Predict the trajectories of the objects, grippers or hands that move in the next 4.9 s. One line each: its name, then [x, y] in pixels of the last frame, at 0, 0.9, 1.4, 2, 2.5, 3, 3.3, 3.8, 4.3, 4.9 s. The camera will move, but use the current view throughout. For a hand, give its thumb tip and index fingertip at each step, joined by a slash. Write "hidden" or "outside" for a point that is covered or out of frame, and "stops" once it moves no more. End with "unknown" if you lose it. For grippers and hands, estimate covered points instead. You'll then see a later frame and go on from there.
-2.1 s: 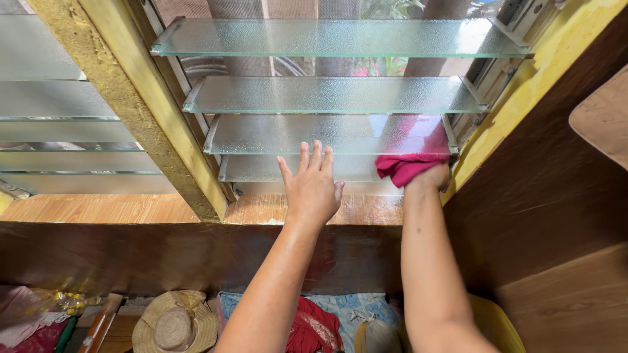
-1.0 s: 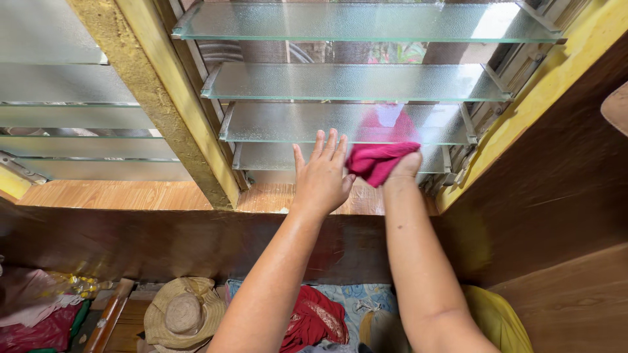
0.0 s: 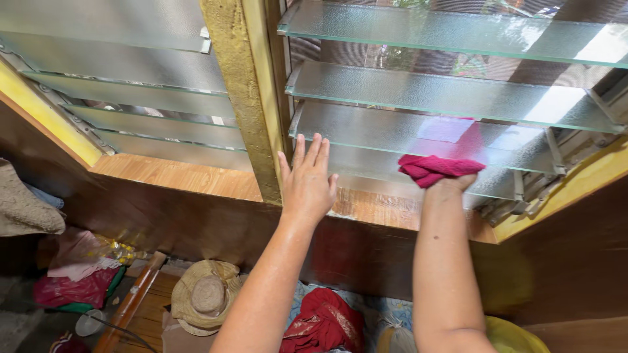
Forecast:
pink cleaning cloth: [442, 163] [395, 155] [323, 145] [380, 152] [326, 138] [378, 156] [408, 174] [425, 209] [445, 207] [439, 218]
frosted glass window louvers: [422, 136] [422, 136] [422, 136] [422, 136] [422, 136] [422, 136] [422, 136] [420, 138] [424, 104] [434, 102]
left hand: [334, 177]/[324, 139] [330, 179]/[321, 141] [288, 191]/[278, 156] [299, 167]/[299, 132] [292, 164]/[295, 133] [291, 165]/[295, 134] [292, 167]/[292, 137] [325, 180]/[317, 148] [360, 170]/[366, 134] [377, 146]/[387, 116]
right hand: [482, 150]/[470, 129] [410, 128]/[406, 120] [347, 128]/[350, 114] [372, 135]/[386, 124] [309, 129]/[318, 115] [370, 148]/[377, 136] [403, 162]/[407, 150] [428, 183]/[415, 165] [467, 184]/[452, 161] [454, 197]/[437, 175]

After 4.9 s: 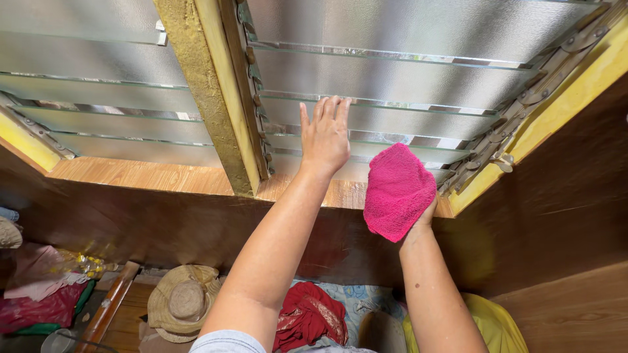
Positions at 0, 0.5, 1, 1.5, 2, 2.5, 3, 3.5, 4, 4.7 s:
pink cleaning cloth: [398, 192] [382, 198] [379, 198] [359, 199] [342, 208] [339, 214] [331, 203] [323, 220] [334, 226] [333, 222]
frosted glass window louvers: [385, 83] [377, 120] stops
left hand: [339, 129]/[345, 100] [332, 158]/[343, 130] [347, 187]/[347, 150] [335, 200]/[340, 194] [304, 191]/[315, 187] [293, 191]/[300, 187] [292, 186]/[292, 175] [278, 188]/[267, 168] [280, 222]/[271, 182] [272, 208]/[274, 204]
right hand: [410, 171]/[394, 152] [401, 175]/[387, 158] [398, 174]/[384, 159] [391, 174]/[377, 167] [372, 183]/[361, 181] [375, 181]/[365, 184] [382, 178]/[385, 164] [361, 203]/[365, 170] [372, 198]/[368, 183] [363, 209]/[361, 209]

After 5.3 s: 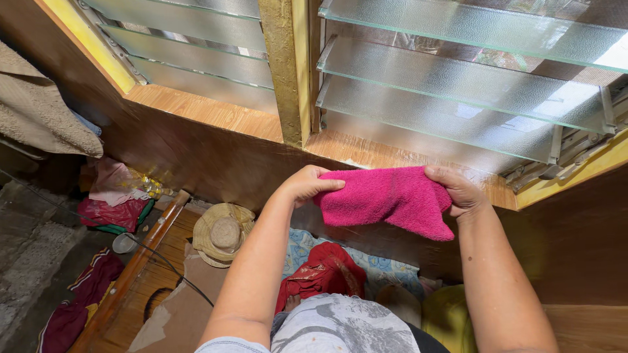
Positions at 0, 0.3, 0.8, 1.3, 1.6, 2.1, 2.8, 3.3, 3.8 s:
pink cleaning cloth: [385, 199] [378, 196] [372, 186] [413, 176] [507, 138] [421, 117] [415, 112] [360, 104] [354, 97]
left hand: [342, 185]/[347, 178] [343, 165]/[354, 168] [357, 159]/[374, 169] [354, 152]/[351, 148] [352, 140]/[350, 132] [366, 143]/[365, 125] [339, 144]/[336, 121] [333, 140]/[326, 106] [329, 139]/[321, 106]
right hand: [430, 170]/[417, 173] [411, 176]/[403, 177] [402, 177]/[376, 179] [439, 173]/[432, 157] [472, 156]/[496, 144] [398, 136]/[411, 110] [383, 120]/[400, 96] [342, 124]/[344, 93] [341, 112]/[335, 89]

